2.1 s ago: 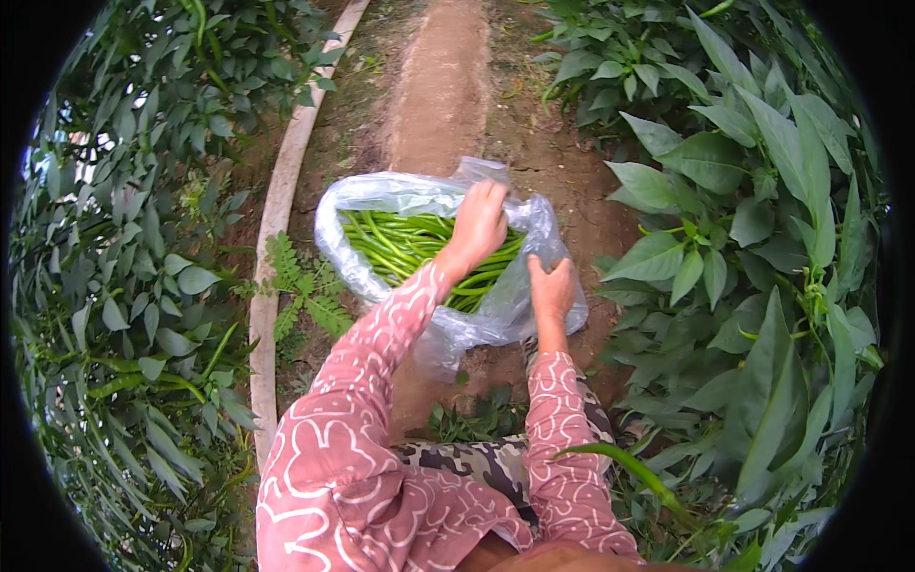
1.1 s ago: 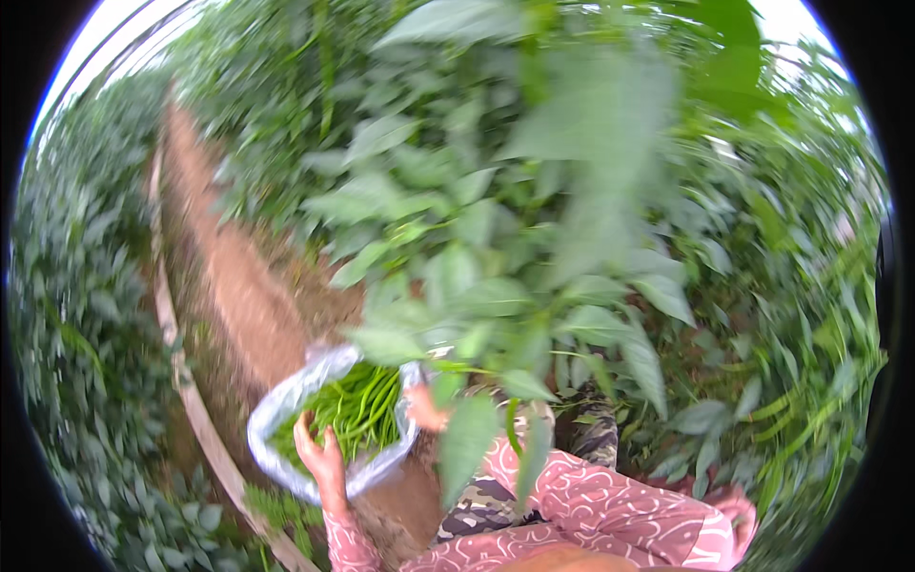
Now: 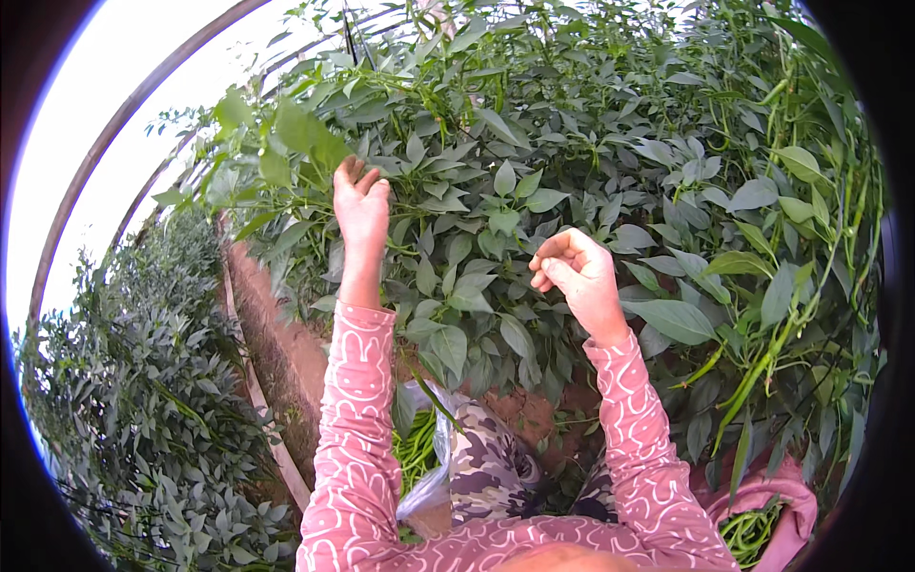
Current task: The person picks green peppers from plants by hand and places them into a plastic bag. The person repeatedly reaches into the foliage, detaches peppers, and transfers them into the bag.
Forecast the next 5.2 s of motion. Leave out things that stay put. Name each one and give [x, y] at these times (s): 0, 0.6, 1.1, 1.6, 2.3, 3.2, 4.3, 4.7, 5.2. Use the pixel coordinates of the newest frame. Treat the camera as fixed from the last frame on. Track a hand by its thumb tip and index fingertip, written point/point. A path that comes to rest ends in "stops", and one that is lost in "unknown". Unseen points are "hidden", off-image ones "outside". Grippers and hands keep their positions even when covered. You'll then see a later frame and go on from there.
leafy pepper plant branch: [332, 179] [327, 220] [334, 202] [411, 188] [411, 188] [411, 188] [411, 188] [411, 188] [406, 157]
black support string: hidden hidden [447, 125] [479, 93] [487, 79] [474, 88] hidden hidden hidden
left hand: [382, 183]/[351, 157] [372, 235]/[372, 204] [369, 217]/[355, 180] [403, 102]/[382, 78] [430, 16]/[439, 18] [445, 39]/[468, 41] [433, 86]/[428, 53] [378, 266]/[373, 259] [387, 151]/[383, 144]
right hand: [545, 260]/[542, 255] [503, 228]/[497, 223] [459, 119]/[457, 112] [442, 35]/[453, 27] [488, 54]/[482, 51] [443, 35]/[426, 40] [506, 105]/[504, 104] [437, 140]/[432, 137] [411, 139]/[416, 124]

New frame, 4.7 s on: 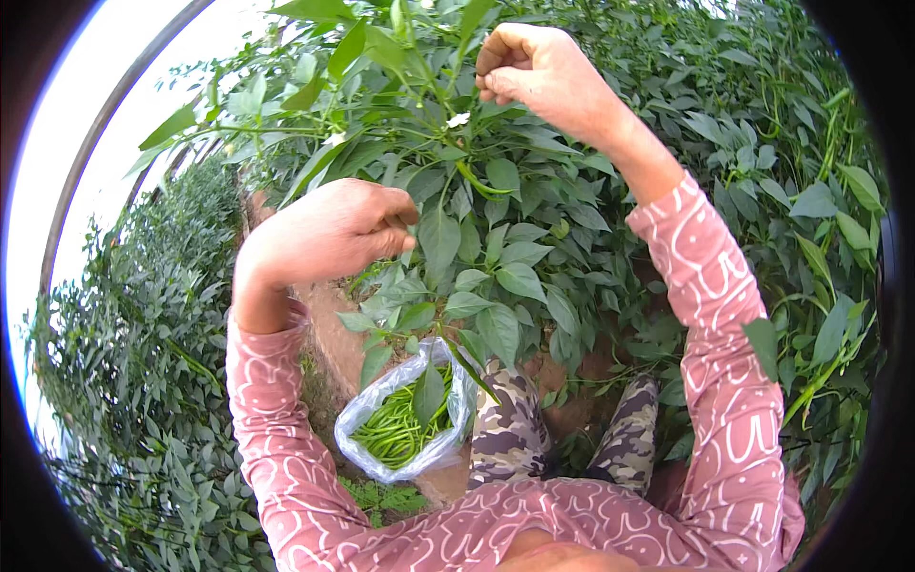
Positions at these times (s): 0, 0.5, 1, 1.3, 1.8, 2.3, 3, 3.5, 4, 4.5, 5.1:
leafy pepper plant branch: [443, 136] [445, 95] [544, 55] [563, 42] [442, 91] [426, 101] [480, 95] [534, 70] [541, 33] [533, 41] [556, 52]
left hand: [404, 242]/[398, 229] [421, 87]/[416, 78] [495, 29]/[492, 21] [549, 17]/[539, 15] [426, 56]/[433, 47] [409, 71]/[411, 62] [421, 53]/[424, 58] [474, 23]/[469, 20] [509, 7]/[501, 0] [480, 19]/[485, 6] [472, 14]/[463, 6]
right hand: [490, 80]/[483, 76] [453, 75]/[461, 55] [580, 48]/[575, 41] [595, 44]/[583, 28] [429, 68]/[429, 61] [420, 93]/[427, 76] [465, 38]/[463, 24] [580, 25]/[573, 14] [515, 11]/outside [514, 0]/outside outside

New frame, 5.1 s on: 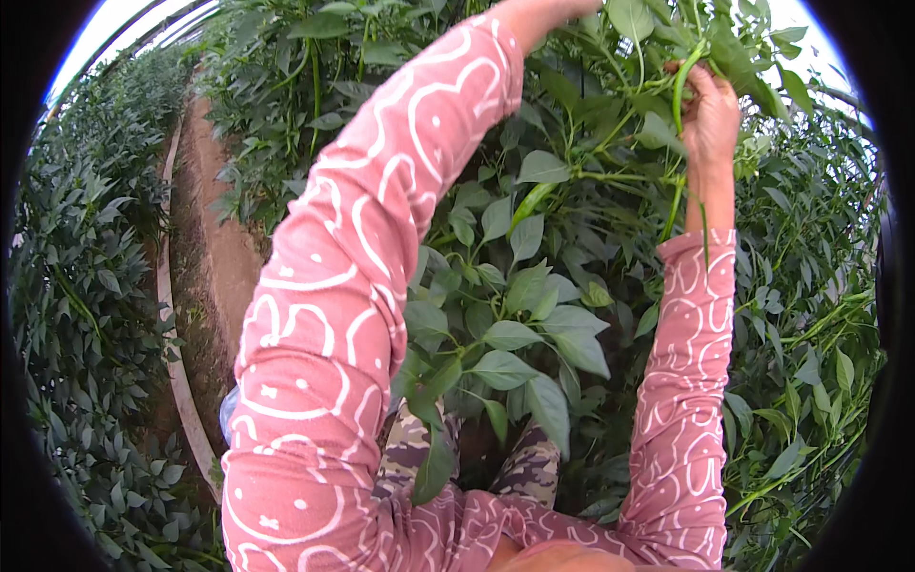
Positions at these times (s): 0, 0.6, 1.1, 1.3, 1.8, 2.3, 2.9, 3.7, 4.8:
leafy pepper plant branch: [636, 107] [632, 91] [597, 82] [582, 73] [570, 60] [533, 55] [555, 50] [564, 54] [570, 125]
black support string: hidden hidden [580, 32] [559, 26] [576, 13] [550, 3] outside outside hidden
left hand: [569, 14]/outside outside outside outside outside outside outside outside outside
right hand: [687, 63]/[688, 58] [661, 41]/[663, 37] [597, 8]/[601, 12] outside [557, 0]/outside outside outside outside [582, 56]/[579, 26]

